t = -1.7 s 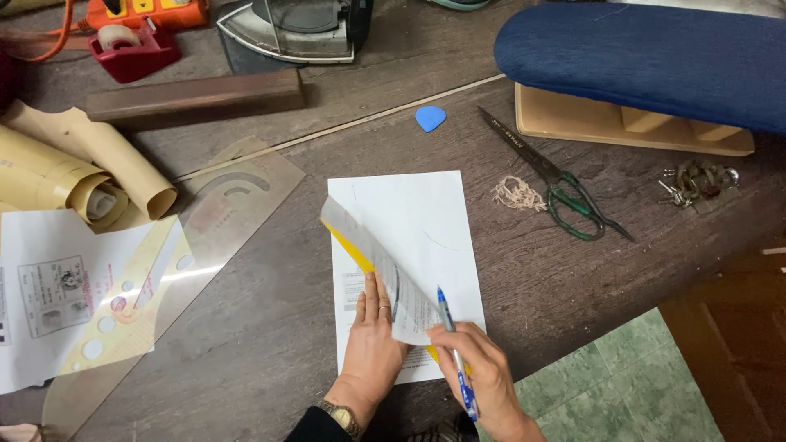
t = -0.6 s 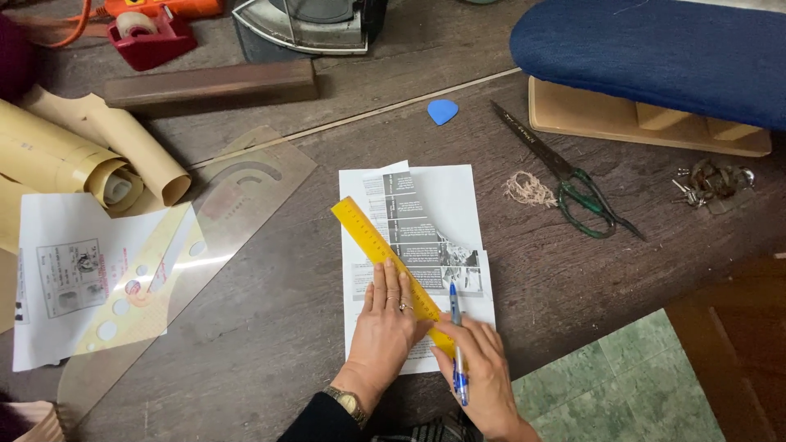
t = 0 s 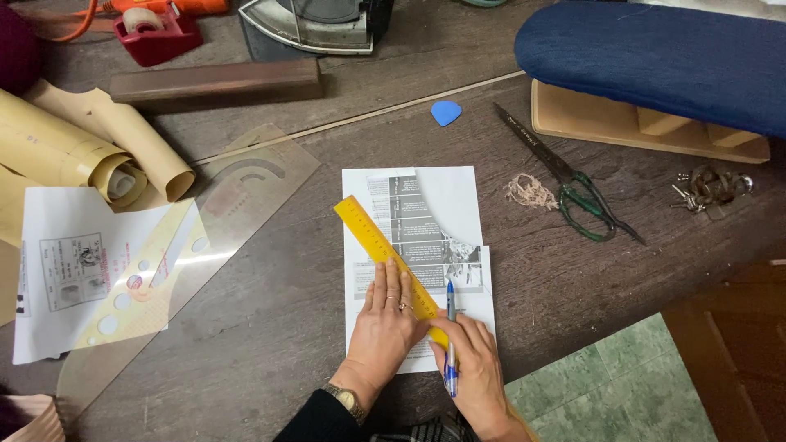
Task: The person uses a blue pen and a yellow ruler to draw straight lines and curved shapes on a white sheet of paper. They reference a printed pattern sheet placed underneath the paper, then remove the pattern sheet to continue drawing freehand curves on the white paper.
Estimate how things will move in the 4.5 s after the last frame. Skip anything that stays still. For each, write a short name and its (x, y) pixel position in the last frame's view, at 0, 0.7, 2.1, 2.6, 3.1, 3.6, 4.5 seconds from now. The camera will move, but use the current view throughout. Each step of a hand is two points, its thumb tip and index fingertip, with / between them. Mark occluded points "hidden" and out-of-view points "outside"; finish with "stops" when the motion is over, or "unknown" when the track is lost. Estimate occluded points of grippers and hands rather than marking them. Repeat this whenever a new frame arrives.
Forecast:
yellow ruler: (410, 287) (415, 295) (421, 304) (449, 290) (489, 298) stops
blue pen: (451, 338) (449, 329) (441, 322) (465, 310) (504, 308) (505, 308) (496, 308)
white sheet of paper: (448, 219) (448, 219) (459, 235) (468, 252) (447, 276) (446, 268) (446, 268)
printed paper pattern cutout: (420, 260) (420, 260) (417, 274) (391, 286) (373, 291) (376, 293) (375, 299)
left hand: (436, 322)/(404, 271) (405, 308)/(407, 271) (360, 340)/(352, 333) (307, 325)/(321, 296) (342, 268)/(329, 230) (346, 264)/(343, 225) (347, 267)/(338, 256)
right hand: (433, 342)/(434, 320) (429, 335)/(433, 311) (435, 345)/(428, 304) (446, 337)/(458, 287) (475, 319)/(499, 283) (476, 322)/(498, 284) (470, 322)/(489, 283)

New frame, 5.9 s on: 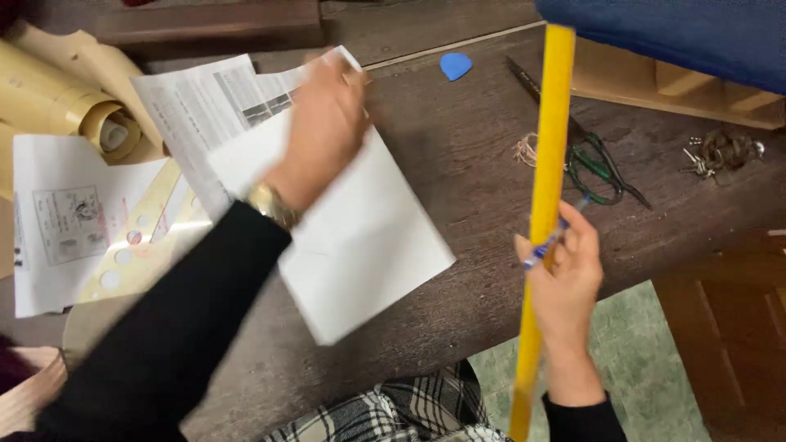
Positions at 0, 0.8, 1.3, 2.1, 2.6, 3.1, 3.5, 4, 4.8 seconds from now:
yellow ruler: (542, 227) (124, 214) (98, 361) (122, 303) (128, 297) (125, 302) (118, 299) (131, 299) (135, 298)
blue pen: (553, 237) (332, 301) (424, 227) (392, 224) (390, 222) (392, 222) (391, 220) (405, 276) (406, 277)
white sheet of paper: (344, 221) (307, 203) (312, 189) stops
printed paper pattern cutout: (209, 113) (164, 136) stops
left hand: (354, 106)/(354, 91) (113, 198)/(125, 211) (217, 276)/(199, 279) (245, 252)/(226, 251) (244, 252)/(226, 256) (244, 257)/(226, 256) (254, 278)/(240, 270) (258, 284)/(235, 280) (259, 287)/(230, 278)
right hand: (517, 244)/(557, 208) (343, 315)/(315, 302) (411, 229)/(398, 210) (366, 224)/(370, 216) (370, 219)/(370, 212) (373, 220)/(371, 213) (372, 218)/(369, 212) (385, 274)/(384, 264) (385, 274)/(384, 267)

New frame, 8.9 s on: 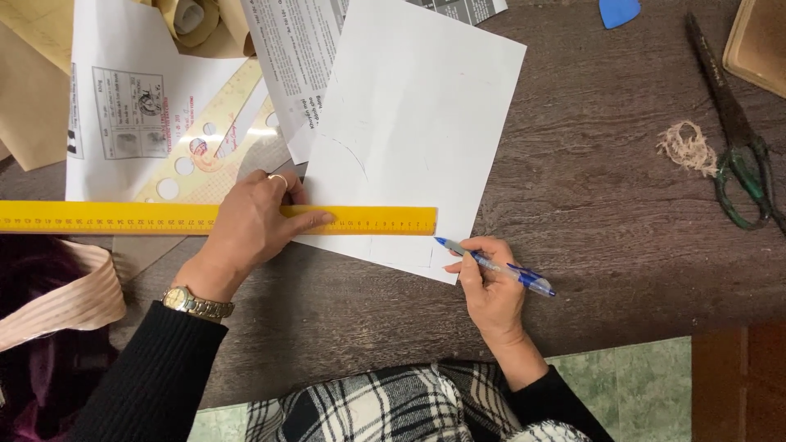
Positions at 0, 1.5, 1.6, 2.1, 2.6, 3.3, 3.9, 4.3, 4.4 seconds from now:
blue pen: (495, 266) (498, 250) (498, 250) (497, 248) (498, 249) (474, 236) (499, 231) stops
left hand: (333, 220)/(298, 210) (335, 211)/(301, 203) (335, 212)/(301, 204) (335, 212)/(301, 202) (334, 210)/(301, 202) (329, 194)/(295, 191) (331, 201)/(297, 197) stops
right hand: (470, 257)/(466, 249) (470, 239)/(467, 234) (470, 239)/(467, 234) (470, 240)/(467, 234) (471, 239)/(467, 234) (446, 228)/(444, 222) (468, 221)/(467, 215) stops

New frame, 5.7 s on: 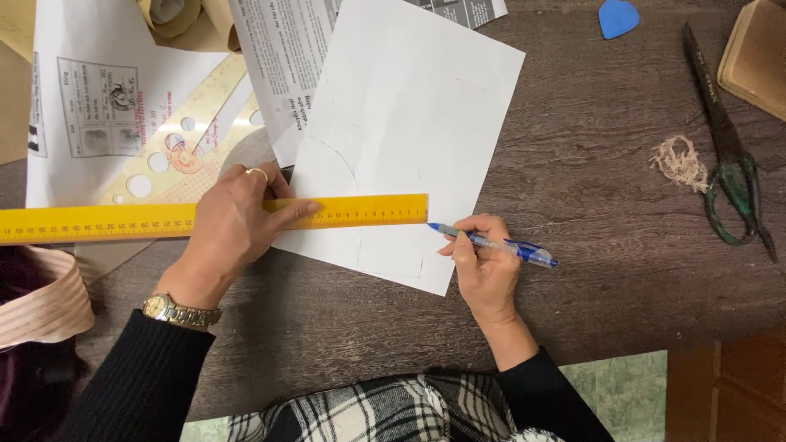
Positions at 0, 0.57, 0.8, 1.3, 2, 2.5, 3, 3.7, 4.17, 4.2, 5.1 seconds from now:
blue pen: (493, 243) (499, 234) (496, 229) (496, 230) (494, 230) (498, 228) (501, 215) stops
right hand: (460, 233)/(455, 230) (465, 223)/(462, 220) (464, 220)/(460, 218) (463, 220)/(461, 216) (462, 220)/(460, 214) (465, 221)/(461, 218) (467, 209)/(463, 206) stops

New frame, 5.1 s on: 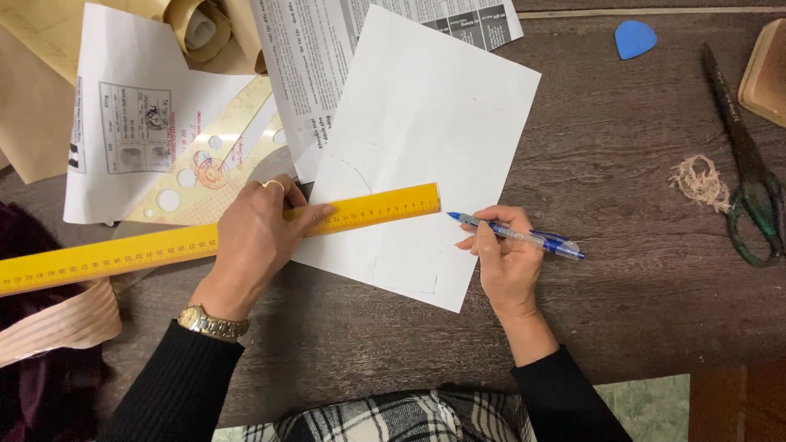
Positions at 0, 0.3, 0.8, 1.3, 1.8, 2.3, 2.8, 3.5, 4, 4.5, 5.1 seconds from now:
blue pen: (516, 235) (515, 235) (511, 234) (507, 233) (518, 227) (514, 212) (512, 212) stops
right hand: (481, 223)/(478, 219) (481, 225)/(477, 219) (477, 225)/(473, 218) (474, 223)/(471, 217) (482, 216)/(480, 212) (479, 205)/(475, 202) (476, 205)/(473, 202) stops

